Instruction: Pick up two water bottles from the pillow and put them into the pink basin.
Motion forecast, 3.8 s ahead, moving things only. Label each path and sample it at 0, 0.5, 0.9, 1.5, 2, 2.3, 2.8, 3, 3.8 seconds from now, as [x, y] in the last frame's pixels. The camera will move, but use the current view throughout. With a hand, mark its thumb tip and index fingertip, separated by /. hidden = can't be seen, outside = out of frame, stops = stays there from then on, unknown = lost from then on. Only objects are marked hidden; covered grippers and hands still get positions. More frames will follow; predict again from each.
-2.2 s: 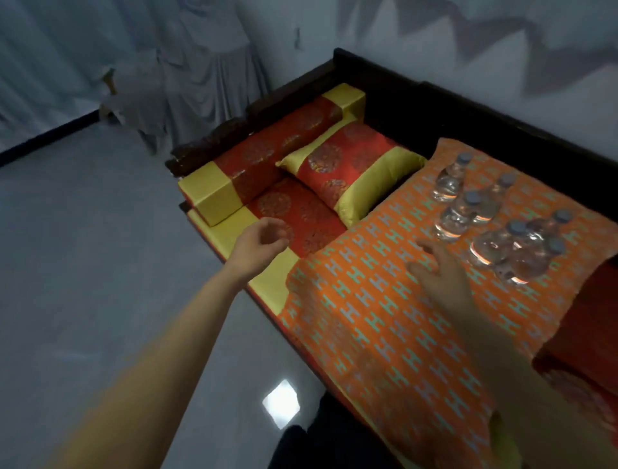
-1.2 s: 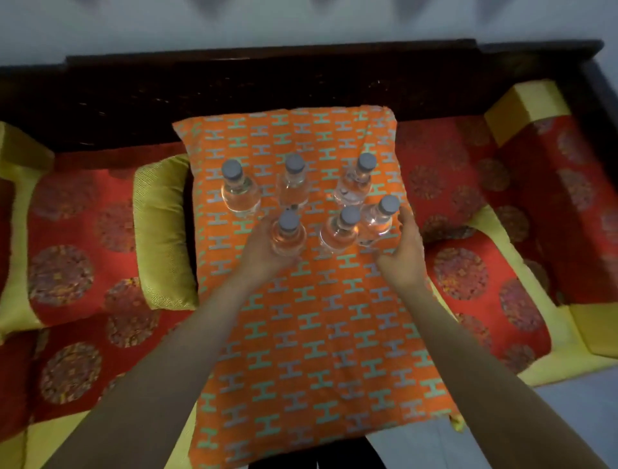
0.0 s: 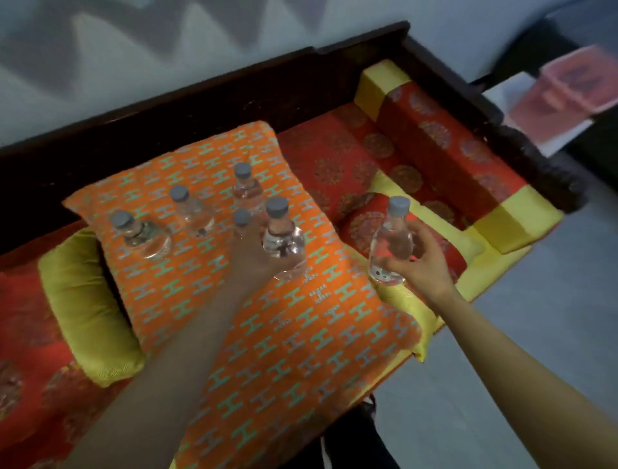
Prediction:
clear water bottle with grey cap: [283, 240] [499, 244] outside outside outside outside outside outside [592, 87]
clear water bottle with grey cap: [392, 244] outside outside outside outside outside outside outside [617, 67]
left hand: [305, 258]/[281, 224] [514, 270]/[495, 229] outside outside outside outside outside outside [598, 94]/[578, 86]
right hand: [377, 261]/[394, 228] [617, 301]/outside outside outside outside outside outside outside [615, 78]/[607, 64]

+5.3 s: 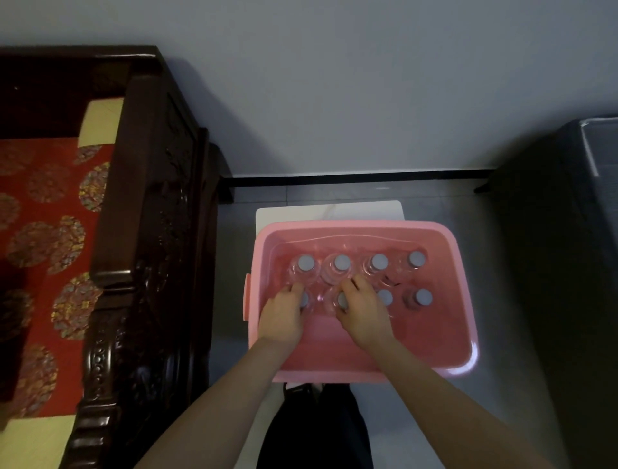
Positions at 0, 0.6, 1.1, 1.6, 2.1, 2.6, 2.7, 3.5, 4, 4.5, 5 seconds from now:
left hand: [302, 304]/[301, 292] [228, 284]/[204, 249] unknown
right hand: [343, 310]/[341, 294] [356, 258]/[362, 222] outside unknown

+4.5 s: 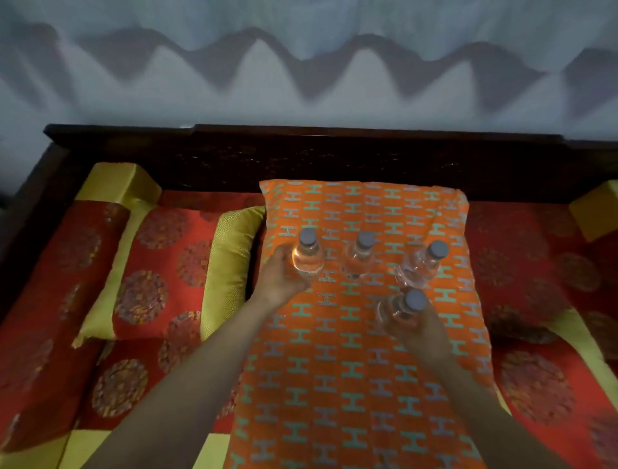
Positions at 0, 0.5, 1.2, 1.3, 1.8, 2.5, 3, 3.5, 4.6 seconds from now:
clear water bottle with grey cap: [307, 254] [306, 258] [353, 270] [374, 279] outside outside outside outside outside
clear water bottle with grey cap: [400, 308] [400, 307] [487, 322] [524, 340] outside hidden hidden hidden outside
left hand: [313, 283]/[296, 247] [321, 273]/[311, 248] [373, 291]/[371, 258] [394, 301]/[384, 263] outside outside outside outside outside
right hand: [381, 324]/[389, 305] [381, 320]/[406, 296] [457, 323]/[488, 305] [488, 341]/[526, 319] outside unknown

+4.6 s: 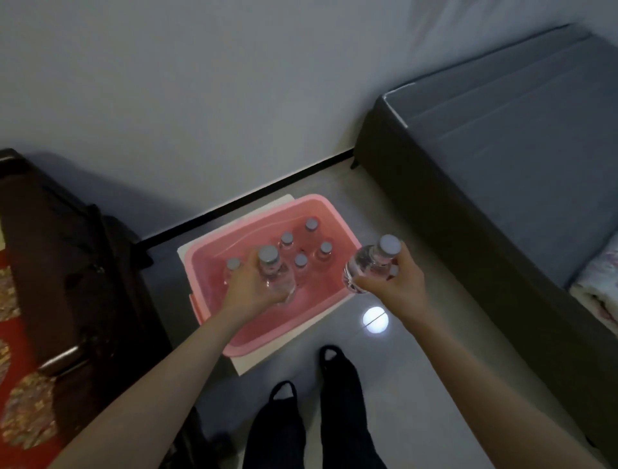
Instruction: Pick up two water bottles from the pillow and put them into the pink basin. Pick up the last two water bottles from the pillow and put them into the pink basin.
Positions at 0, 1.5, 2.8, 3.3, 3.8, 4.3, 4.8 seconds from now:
clear water bottle with grey cap: [276, 274] [303, 282] [308, 284] hidden hidden hidden hidden
clear water bottle with grey cap: [370, 265] [328, 265] [333, 271] hidden hidden hidden hidden
left hand: [297, 286]/[278, 257] [294, 290]/[303, 279] [213, 235]/[184, 210] outside unknown
right hand: [355, 282]/[373, 249] [328, 275]/[320, 274] [266, 191]/[257, 175] outside unknown

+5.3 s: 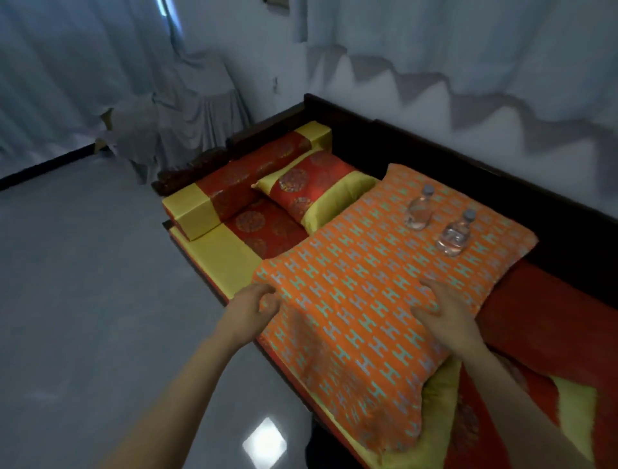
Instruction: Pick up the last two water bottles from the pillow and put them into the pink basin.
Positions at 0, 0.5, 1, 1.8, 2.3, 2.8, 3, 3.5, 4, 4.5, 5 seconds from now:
clear water bottle with grey cap: [419, 209] [419, 209] [419, 209] [417, 207] [441, 224] [595, 408] outside outside hidden hidden hidden
clear water bottle with grey cap: [456, 233] [456, 233] [456, 233] [459, 230] [514, 286] outside outside hidden hidden hidden hidden
left hand: [278, 299]/[275, 289] [344, 232]/[346, 222] [413, 202]/[410, 174] [423, 210]/[425, 199] [445, 228]/[452, 214] [608, 450]/outside outside outside unknown
right hand: [414, 312]/[419, 284] [438, 269]/[452, 256] [442, 232]/[482, 223] [442, 225]/[468, 221] [488, 278]/[527, 277] outside outside unknown

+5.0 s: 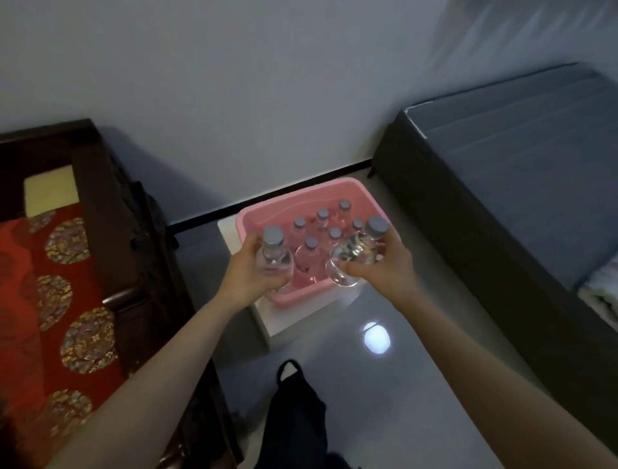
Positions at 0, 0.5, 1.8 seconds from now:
clear water bottle with grey cap: [274, 260] [282, 243] [290, 272]
clear water bottle with grey cap: [355, 253] [314, 260] [313, 264]
left hand: [292, 280]/[277, 244] [298, 243]/[283, 225] [281, 276]/[291, 267]
right hand: [341, 269]/[361, 227] [316, 267]/[314, 261] [330, 250]/[310, 232]

